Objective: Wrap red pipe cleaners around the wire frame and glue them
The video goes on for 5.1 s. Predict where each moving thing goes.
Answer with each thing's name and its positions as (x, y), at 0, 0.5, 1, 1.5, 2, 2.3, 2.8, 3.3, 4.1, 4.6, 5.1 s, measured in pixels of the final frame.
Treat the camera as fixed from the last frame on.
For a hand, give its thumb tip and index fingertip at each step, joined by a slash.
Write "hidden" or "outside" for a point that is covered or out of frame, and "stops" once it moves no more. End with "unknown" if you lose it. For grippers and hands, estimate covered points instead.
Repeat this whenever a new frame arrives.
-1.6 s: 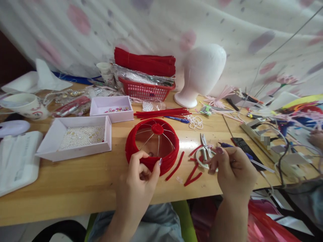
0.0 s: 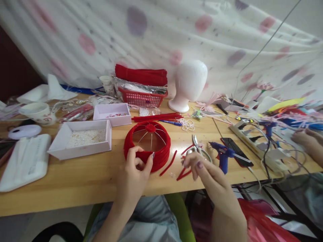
left hand: (150, 155)/(144, 153) (149, 156)/(143, 152) (147, 153)/(143, 150) (148, 153)/(144, 151) (159, 165)/(157, 156) (187, 179)/(194, 176) (178, 173)/(175, 166) (210, 198)/(198, 193) (214, 162)/(203, 143) (245, 179)/(245, 165) (187, 123)/(212, 120)
right hand: (196, 162)/(191, 177) (219, 180)/(206, 188) (226, 187)/(208, 193) (208, 177)/(198, 185) (225, 172)/(194, 167) (228, 180)/(195, 182) (243, 177)/(202, 172) (239, 191)/(204, 181) (205, 189)/(185, 174) (237, 174)/(207, 153) (235, 199)/(223, 201)

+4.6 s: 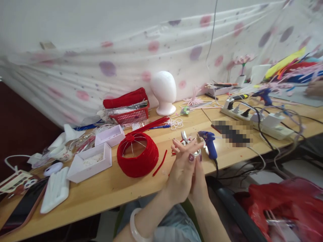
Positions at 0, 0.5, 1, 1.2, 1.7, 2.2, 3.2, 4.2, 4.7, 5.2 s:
left hand: (192, 153)/(202, 142) (141, 126)/(164, 116) (227, 209)/(205, 153) (217, 205)/(198, 164) (163, 190)/(159, 163) (122, 166)/(110, 153) (131, 167)/(130, 160) (131, 164)/(130, 158) (132, 165)/(129, 158) (132, 165)/(125, 156)
right hand: (191, 152)/(174, 142) (193, 172)/(189, 178) (183, 154)/(161, 146) (183, 142)/(182, 160) (171, 128)/(188, 106) (140, 154)/(141, 135) (140, 156)/(138, 146) stops

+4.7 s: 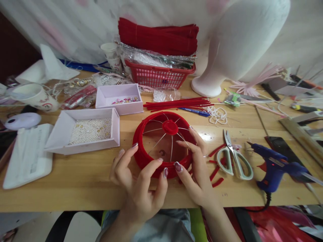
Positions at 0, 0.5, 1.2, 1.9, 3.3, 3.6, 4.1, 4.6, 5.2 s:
left hand: (159, 169)/(159, 161) (158, 167)/(155, 157) (159, 165)/(125, 143) (161, 164)/(138, 138) (163, 164)/(139, 138) (161, 160)/(140, 137) (166, 161)/(142, 137) (165, 162)/(140, 137) (166, 160)/(143, 138)

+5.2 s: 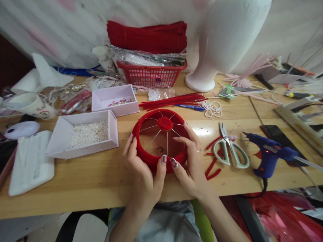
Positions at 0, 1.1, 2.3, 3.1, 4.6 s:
wire dome frame wrapped in red: (161, 141) (161, 140) (160, 141) (164, 142) (159, 132)
left hand: (163, 156)/(139, 136) (160, 158)/(138, 137) (162, 158)/(138, 137) (148, 155)/(130, 139) (144, 166)/(138, 154)
right hand: (170, 159)/(172, 140) (175, 158)/(173, 140) (173, 157)/(174, 140) (186, 153)/(180, 146) unknown

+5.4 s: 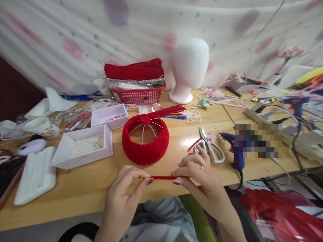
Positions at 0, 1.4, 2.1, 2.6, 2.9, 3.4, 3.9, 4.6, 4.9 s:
short red pipe cleaner piece: (163, 178) (154, 145) (154, 144) (154, 145) (155, 145) (156, 144) (155, 145) (156, 142) (156, 141)
left hand: (145, 175)/(146, 180) (145, 160)/(142, 145) (153, 164)/(142, 143) (154, 166)/(138, 145) (153, 162)/(144, 142) (151, 160)/(147, 144) (150, 160)/(146, 144) (153, 159)/(151, 141) (148, 155)/(151, 141)
right hand: (174, 175)/(172, 176) (161, 138)/(159, 134) (161, 132)/(165, 125) (162, 133)/(166, 124) (163, 135)/(167, 124) (162, 132)/(165, 123) (162, 131)/(162, 124) (162, 136)/(160, 132) (163, 136)/(160, 133)

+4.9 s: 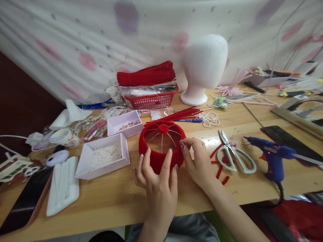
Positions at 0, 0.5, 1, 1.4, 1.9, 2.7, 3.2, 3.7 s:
short red pipe cleaner piece: (175, 150) (179, 154) (210, 157) (207, 152) (198, 171) (158, 160) (164, 166) (178, 164)
V-shaped red pipe cleaner scrap: (222, 176) (222, 176) (222, 176) (232, 188) (223, 193) (218, 176) (218, 176) hidden
left hand: (168, 166)/(171, 152) (168, 162)/(171, 159) (212, 168)/(215, 162) (206, 162)/(205, 164) (191, 171)/(195, 176) (149, 165)/(155, 164) (157, 172)/(161, 161) (115, 173)/(115, 186)
right hand: (183, 146)/(180, 143) (193, 154)/(187, 150) (253, 185)/(244, 176) (236, 171)/(228, 170) (227, 187)/(228, 193) (200, 165)/(197, 149) (177, 162)/(171, 162) (193, 158)/(188, 157)

